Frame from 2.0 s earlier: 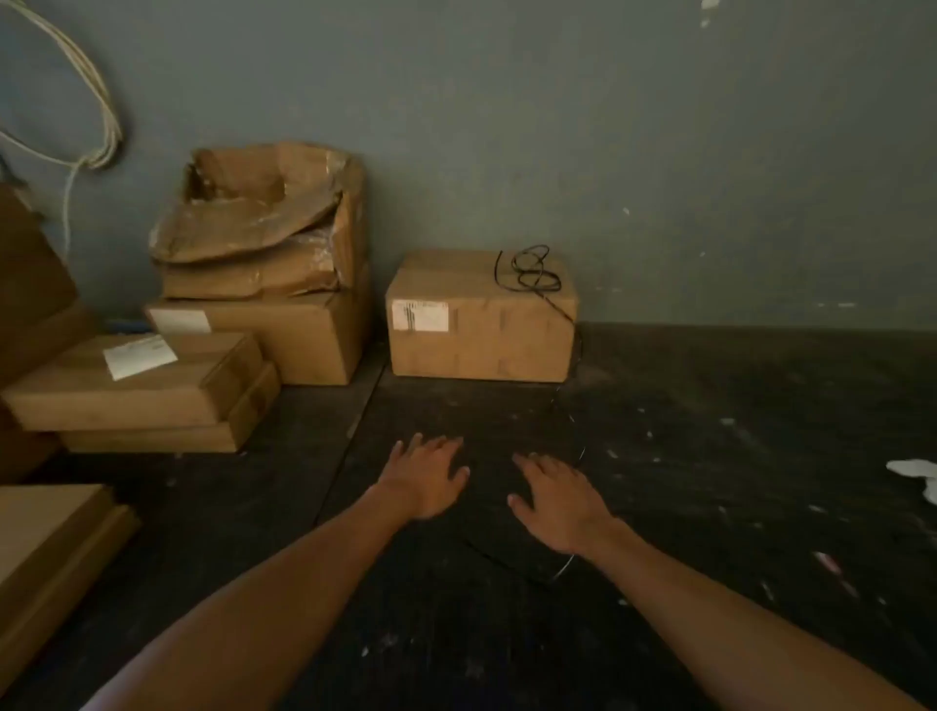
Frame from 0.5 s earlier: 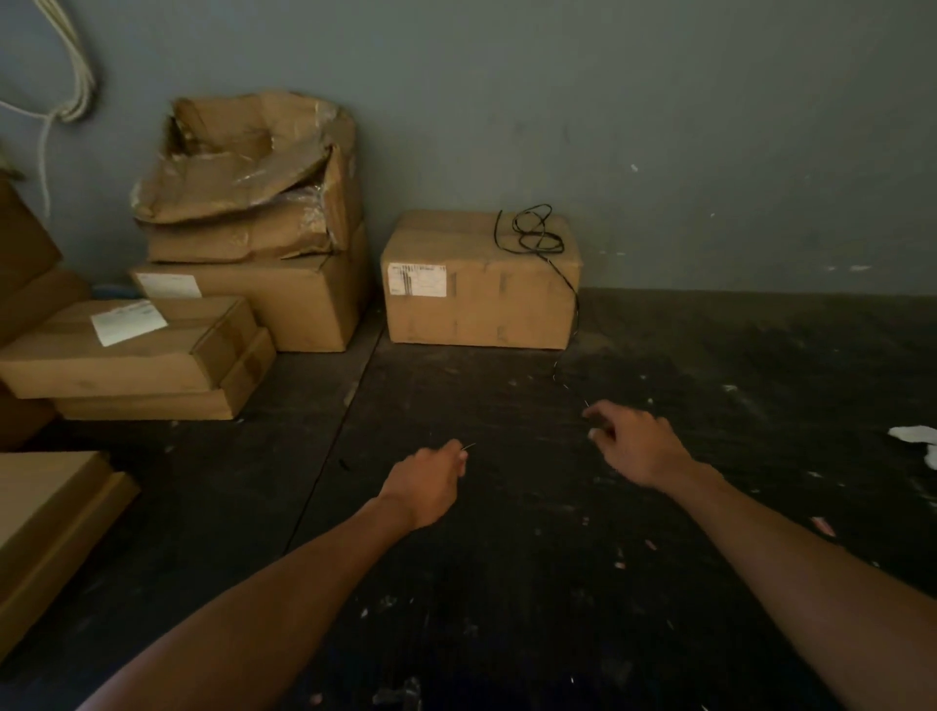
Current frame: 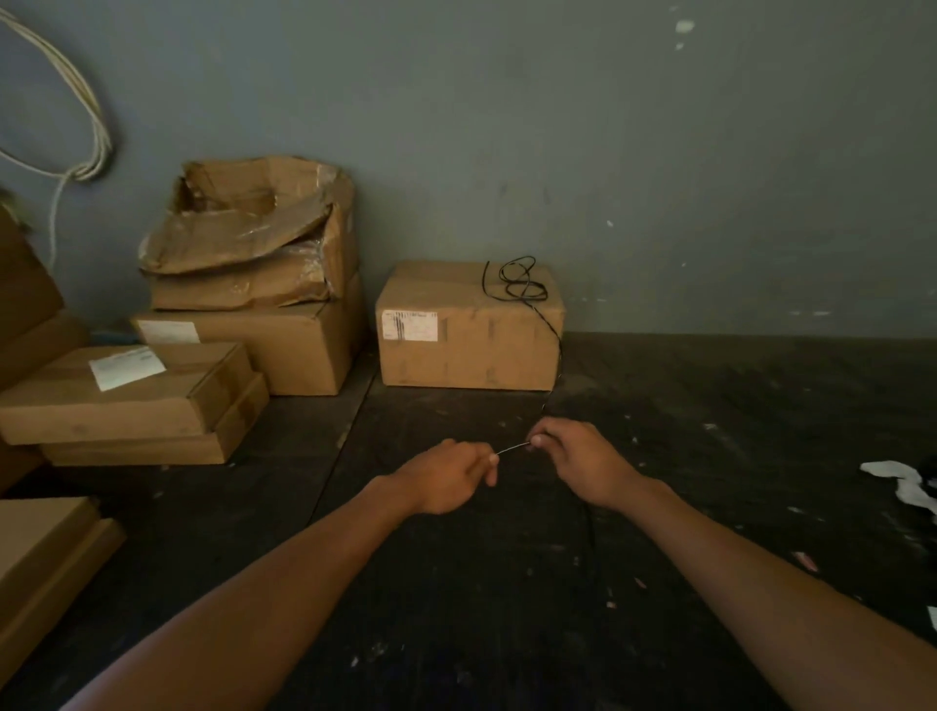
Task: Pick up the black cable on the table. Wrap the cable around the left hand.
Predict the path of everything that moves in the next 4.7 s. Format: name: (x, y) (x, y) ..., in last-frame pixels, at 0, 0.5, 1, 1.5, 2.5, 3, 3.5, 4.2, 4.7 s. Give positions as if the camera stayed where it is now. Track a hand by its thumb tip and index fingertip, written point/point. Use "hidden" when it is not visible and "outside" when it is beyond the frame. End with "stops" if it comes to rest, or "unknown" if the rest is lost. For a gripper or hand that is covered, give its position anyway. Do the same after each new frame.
black cable: (527, 443) (541, 414) (531, 365) (488, 393) (528, 345) (508, 319) (460, 354) (506, 381) (492, 329)
left hand: (495, 454)/(496, 476) (487, 419)/(494, 453) (506, 402)/(523, 428) (497, 286)/(542, 290) (528, 351)/(575, 350) (519, 243)/(571, 223) (471, 295)/(508, 284) (519, 363)/(568, 356) (505, 263)/(555, 245)
right hand: (533, 435)/(523, 444) (532, 430)/(515, 395) (539, 364)/(532, 370) (484, 430)/(468, 426) (536, 293)/(544, 291) (510, 419)/(503, 433) (491, 403)/(504, 424) (537, 286)/(535, 290) (504, 402)/(501, 428)

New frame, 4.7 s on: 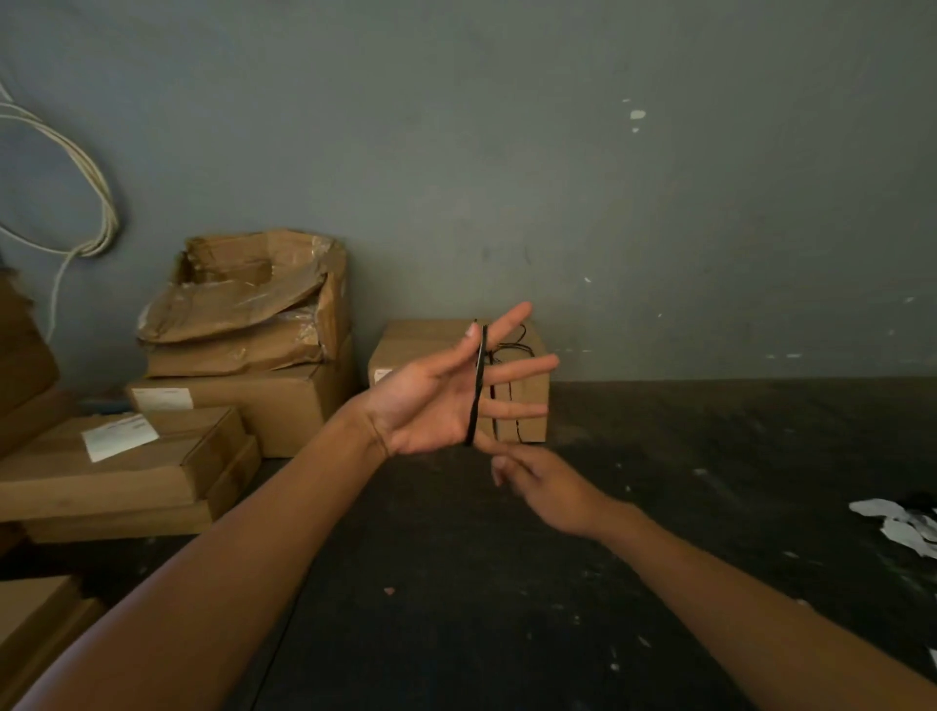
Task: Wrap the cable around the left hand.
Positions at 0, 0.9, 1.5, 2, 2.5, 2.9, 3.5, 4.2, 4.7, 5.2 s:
black cable: (479, 388) (454, 435) (482, 471) (476, 416) (475, 408) (451, 440) (480, 460) (497, 401) (461, 401) (475, 439)
left hand: (486, 333)/(531, 314) (464, 383)/(497, 373) (500, 427)/(548, 424) (490, 362)/(546, 345) (482, 354)/(528, 335) (463, 392)/(503, 382) (502, 417)/(550, 409) (512, 352)/(571, 336) (469, 351)/(507, 334) (490, 395)/(528, 394)
right hand: (493, 457)/(492, 484) (488, 397)/(503, 413) (514, 372)/(518, 371) (526, 435)/(506, 427) (441, 548)/(437, 552) (465, 480)/(464, 480) (525, 363)/(517, 367) (483, 515)/(474, 529) (431, 564)/(443, 576) (487, 393)/(500, 386)

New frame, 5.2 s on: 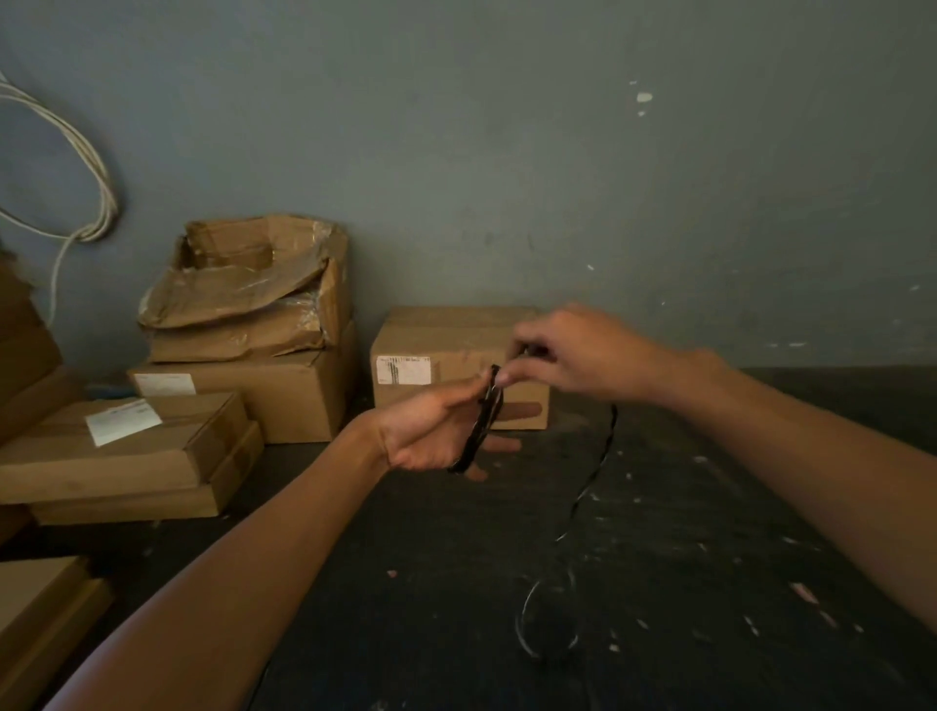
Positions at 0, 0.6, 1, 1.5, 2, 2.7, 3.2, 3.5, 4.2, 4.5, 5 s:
black cable: (480, 422) (488, 407) (487, 396) (474, 381) (463, 412) (496, 443) (499, 390) (498, 376) (463, 414) (468, 443) (483, 450)
left hand: (495, 379)/(533, 378) (500, 362)/(547, 351) (500, 348)/(555, 340) (478, 328)/(523, 317) (465, 359)/(503, 354) (508, 393)/(557, 391) (509, 334)/(565, 323) (503, 319)/(555, 306) (465, 364)/(502, 360) (476, 396)/(514, 399) (498, 400)/(546, 396)
right hand: (492, 376)/(505, 370) (523, 323)/(517, 335) (500, 434)/(480, 438) (425, 528)/(424, 560) (465, 429)/(478, 463) (526, 343)/(536, 354) (519, 438)/(518, 464) (464, 508)/(466, 542) (450, 471)/(460, 508) (489, 367)/(507, 400) (527, 337)/(537, 355)

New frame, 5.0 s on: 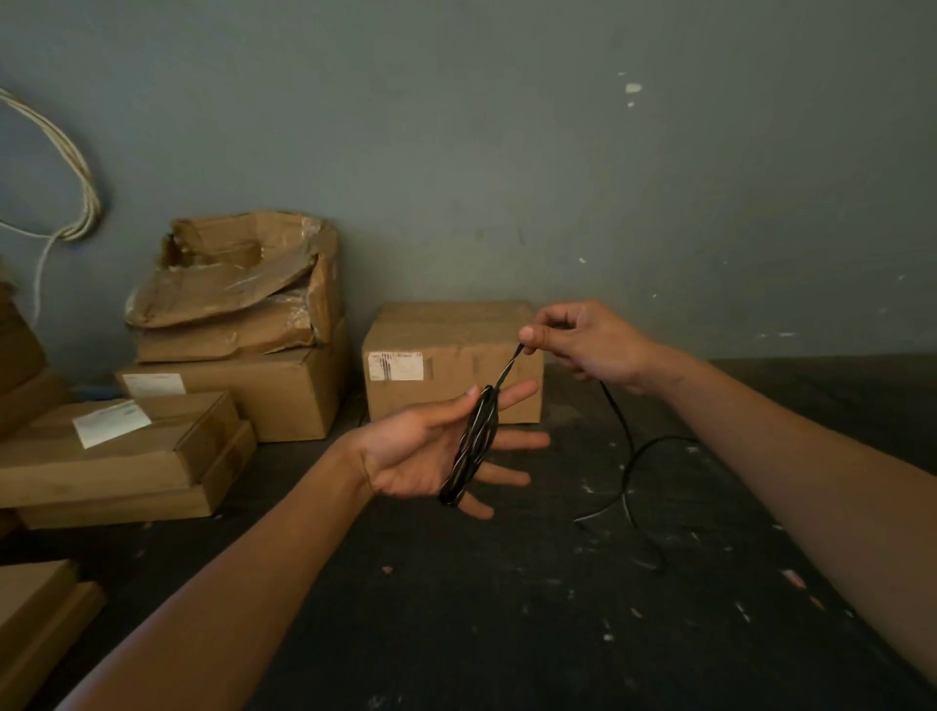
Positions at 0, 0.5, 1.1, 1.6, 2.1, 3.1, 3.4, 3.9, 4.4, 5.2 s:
black cable: (473, 444) (485, 400) (449, 360) (415, 344) (447, 418) (506, 414) (493, 371) (465, 376) (470, 422) (490, 432)
left hand: (486, 394)/(535, 390) (496, 343)/(561, 329) (444, 306)/(489, 292) (400, 298)/(441, 278) (451, 369)/(490, 363) (516, 358)/(581, 346) (494, 312)/(549, 299) (454, 322)/(496, 312) (473, 373)/(507, 376) (505, 381)/(560, 370)
right hand: (516, 330)/(526, 349) (500, 416)/(485, 430) (440, 467)/(444, 508) (468, 458)/(476, 491) (497, 393)/(507, 399) (520, 419)/(487, 409) (479, 454)/(469, 467) (468, 458)/(469, 479) (492, 401)/(503, 406) (538, 344)/(540, 362)

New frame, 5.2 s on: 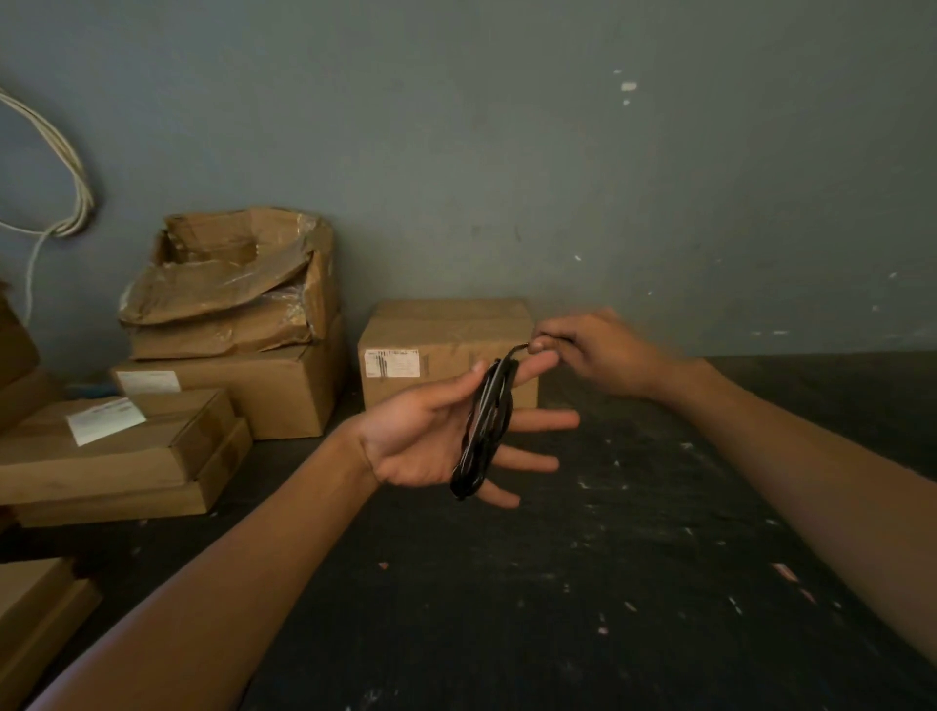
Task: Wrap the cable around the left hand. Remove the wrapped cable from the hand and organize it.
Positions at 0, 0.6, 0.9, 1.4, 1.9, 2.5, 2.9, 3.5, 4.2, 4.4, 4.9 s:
black cable: (486, 427) (461, 351) (450, 338) (457, 353) (469, 387) (489, 398) (511, 426) (531, 480) (536, 614) (534, 636) (514, 656)
left hand: (501, 375)/(555, 364) (453, 302)/(507, 282) (423, 297)/(461, 274) (421, 327)/(447, 305) (440, 347)/(473, 327) (464, 365)/(489, 364) (490, 402)/(497, 393) (517, 508)/(523, 474) (525, 575)/(537, 544) (523, 591)/(533, 560) (505, 594)/(530, 585)
right hand: (534, 339)/(536, 358) (482, 409)/(465, 402) (485, 415)/(482, 412) (494, 406)/(509, 375) (483, 447)/(477, 408) (494, 442)/(490, 423) (512, 449)/(509, 448) (527, 484)/(525, 492) (628, 688)/(632, 686) outside outside

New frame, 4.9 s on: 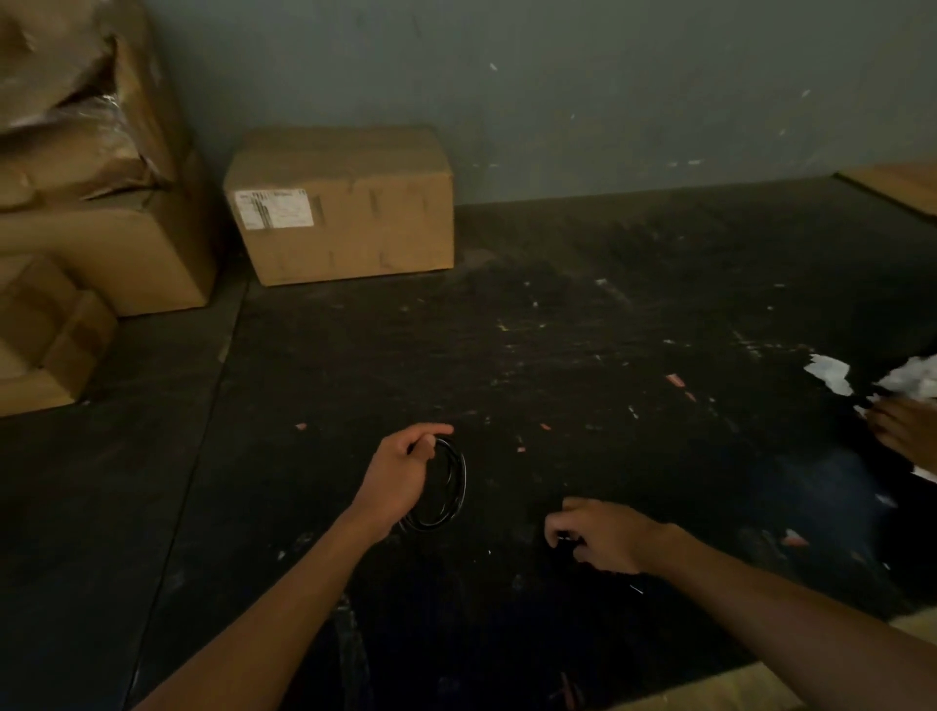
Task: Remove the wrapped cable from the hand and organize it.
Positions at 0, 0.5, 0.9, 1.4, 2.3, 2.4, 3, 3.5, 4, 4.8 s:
black cable: (438, 484) (417, 489) (427, 483) (435, 464) (431, 411) (432, 422) (424, 409) (426, 405) stops
black cable tie strap: (565, 541) (495, 490) (437, 410) (434, 393) (424, 366) (424, 368) (429, 461) (400, 381) (396, 384) (413, 374)
left hand: (425, 433)/(450, 422) (408, 435)/(416, 416) (423, 419)/(432, 423) (430, 389)/(440, 406) (413, 367)/(415, 375) (413, 367)/(414, 375) (391, 367)/(396, 356) (393, 381)/(392, 375) (401, 385)/(394, 378) (401, 389)/(405, 381)
right hand: (573, 552)/(554, 545) (502, 491)/(493, 481) (450, 406)/(439, 395) (446, 389)/(436, 380) (423, 385)/(418, 402) (424, 399)/(421, 395) (413, 454)/(409, 459) (414, 413)/(401, 414) (432, 413)/(412, 407) (429, 408)/(413, 398)

